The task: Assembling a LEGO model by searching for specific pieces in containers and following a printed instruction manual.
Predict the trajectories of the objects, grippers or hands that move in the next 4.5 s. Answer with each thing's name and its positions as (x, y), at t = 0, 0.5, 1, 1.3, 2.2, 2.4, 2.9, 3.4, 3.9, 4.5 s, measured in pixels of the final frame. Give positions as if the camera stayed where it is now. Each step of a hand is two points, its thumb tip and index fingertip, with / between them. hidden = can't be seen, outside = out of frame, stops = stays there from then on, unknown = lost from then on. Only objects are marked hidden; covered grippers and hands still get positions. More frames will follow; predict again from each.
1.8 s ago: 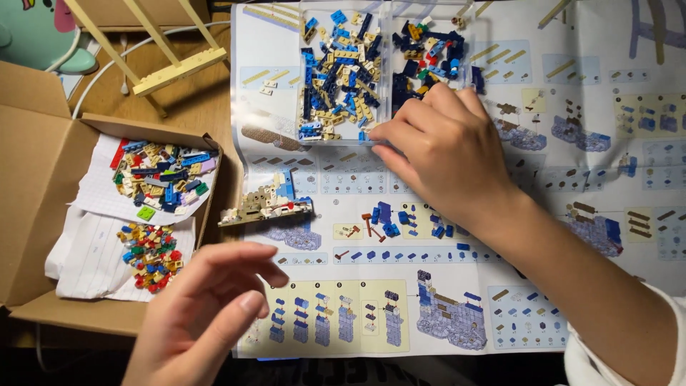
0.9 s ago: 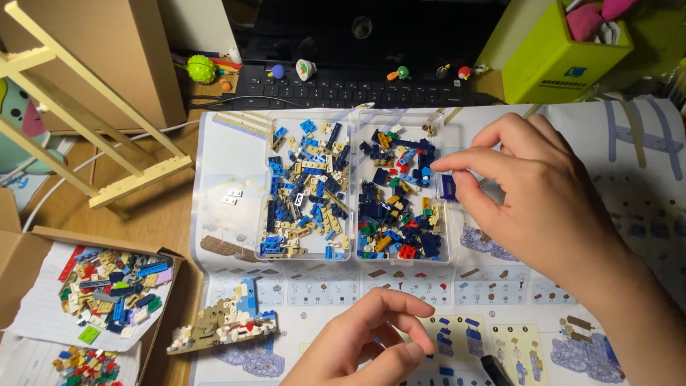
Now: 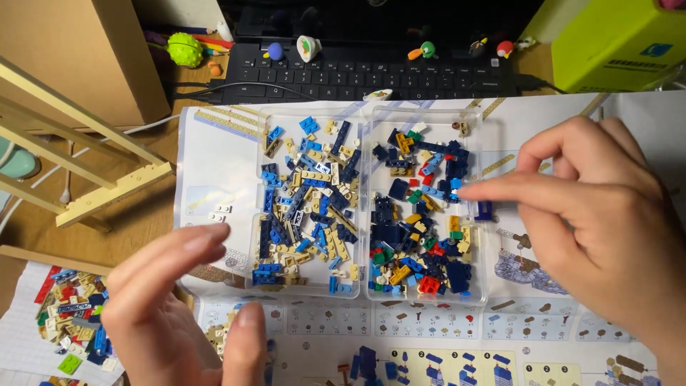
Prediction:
small blue LEGO plate: hidden (411, 262) (415, 252) (463, 376) hidden hidden hidden hidden hidden hidden
left hand: (247, 305)/(194, 246) (235, 297)/(192, 222) (231, 311)/(198, 230) (239, 336)/(192, 261) outside outside outside outside outside outside
right hand: (533, 176)/(463, 186) (425, 273)/(424, 255) (427, 261)/(434, 246) outside/(476, 363) outside outside outside outside outside (181, 377)/(186, 365)

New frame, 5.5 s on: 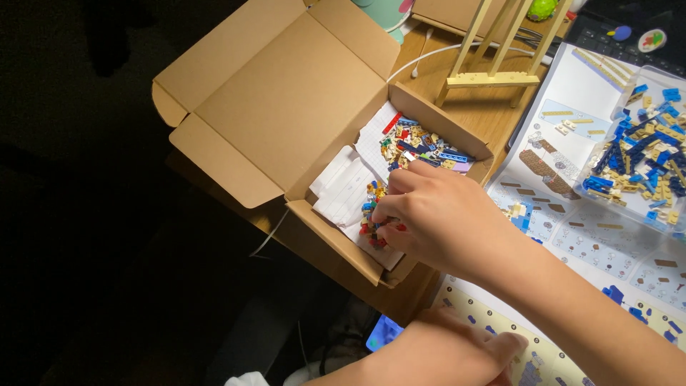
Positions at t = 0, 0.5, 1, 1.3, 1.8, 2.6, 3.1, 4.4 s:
tiny blue LEGO piece: hidden hidden hidden (675, 327) hidden hidden hidden outside
left hand: (499, 377)/(494, 361) (497, 363)/(516, 337) (494, 358)/(512, 338) (537, 385)/(566, 359) (572, 385)/(603, 364) (535, 364)/(547, 333) (498, 351)/(486, 345) outside/(532, 373)
right hand: (389, 228)/(383, 225) (416, 208)/(424, 207) outside outside/(671, 313) (680, 325)/(671, 292) (621, 310)/(603, 282) (513, 286)/(500, 260) outside

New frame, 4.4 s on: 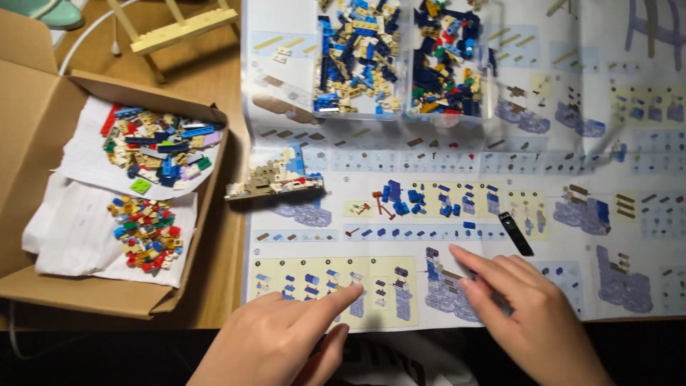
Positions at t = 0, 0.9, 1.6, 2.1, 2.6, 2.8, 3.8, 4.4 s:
tiny translucent blue LEGO piece: hidden hidden hidden hidden hidden (127, 219) (420, 232) (427, 231)
left hand: (338, 325)/(353, 292) (401, 292)/(418, 251) (402, 293)/(421, 250) (364, 303)/(378, 271) (120, 230)/(120, 225) (126, 229)/(124, 218) (413, 232)/(406, 233) (366, 246)/(366, 241)
right hand: (466, 289)/(453, 248) (450, 257)/(444, 237) (470, 250)/(465, 233) (486, 253)/(479, 236) (477, 249)/(477, 233) (476, 249)/(471, 233) (472, 254)/(466, 238) (475, 253)/(478, 234)

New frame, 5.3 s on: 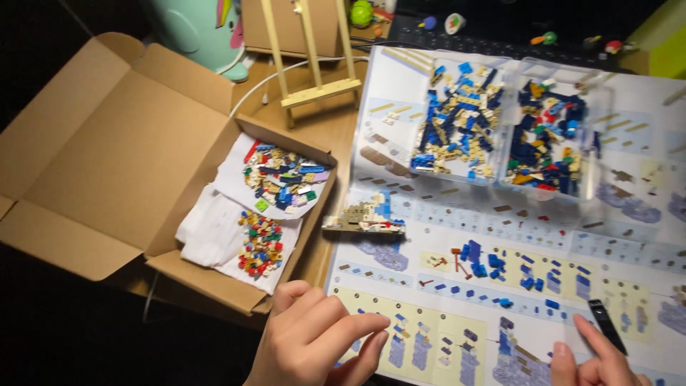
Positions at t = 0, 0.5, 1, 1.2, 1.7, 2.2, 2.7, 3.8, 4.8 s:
small bright blue LEGO piece: hidden hidden (562, 130) (562, 130) (562, 130) (562, 130) hidden hidden (547, 129)
left hand: (387, 328)/(380, 325) (553, 325)/(548, 306) (517, 290)/(514, 278) (506, 283)/(504, 277) (492, 259)/(494, 258) (491, 263)/(491, 260) stops

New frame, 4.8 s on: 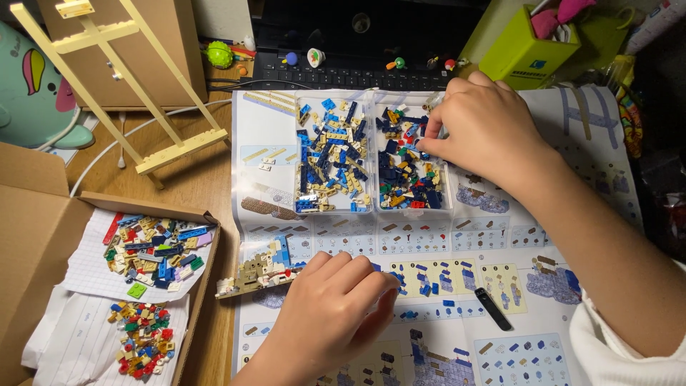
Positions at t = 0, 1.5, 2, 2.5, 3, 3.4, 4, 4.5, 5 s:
small bright blue LEGO piece: (418, 144) (365, 257) (362, 254) (361, 253) (361, 251) (361, 252) (360, 251) (369, 258) hidden
small bright blue LEGO piece: hidden hidden (384, 203) hidden hidden hidden (383, 189) (363, 282) hidden
left hand: (390, 290)/(387, 291) (338, 235)/(395, 238) (335, 232)/(392, 234) (334, 232)/(392, 232) (335, 231)/(394, 230) (336, 231)/(394, 231) (336, 230)/(392, 231) (340, 233)/(404, 245) (382, 277)/(407, 264)
right hand: (420, 144)/(434, 144) (406, 198)/(395, 197) (393, 194)/(383, 196) (383, 192)/(382, 196) (388, 189)/(386, 195) (387, 186)/(387, 194) (389, 184)/(389, 189) (397, 253)/(379, 252) (511, 274)/(490, 265)

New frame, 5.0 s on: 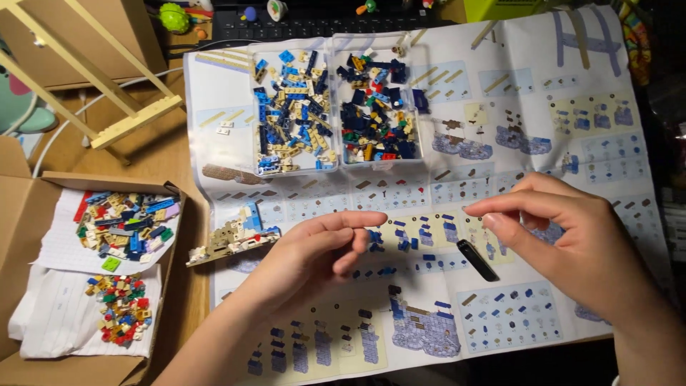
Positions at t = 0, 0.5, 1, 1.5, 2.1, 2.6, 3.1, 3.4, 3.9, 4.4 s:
black brick separator: (478, 261) (474, 254) (492, 228) (492, 227) (487, 222) stops
left hand: (352, 235)/(382, 220) (359, 232)/(379, 235) (380, 227)/(406, 219) (393, 228)/(414, 207) (328, 218)/(342, 200) (278, 174)/(280, 161) (279, 178)/(275, 160) (277, 183)/(270, 162) (258, 173)/(262, 162) (254, 166)/(256, 158)
right hand: (490, 221)/(468, 214) (470, 272)/(476, 251) (492, 239)/(497, 222) (513, 234)/(513, 214) (440, 163)/(425, 144) (353, 145)/(333, 129) (361, 137)/(340, 116) (452, 134)/(435, 117) (464, 284)/(453, 269) (468, 279)/(458, 261)

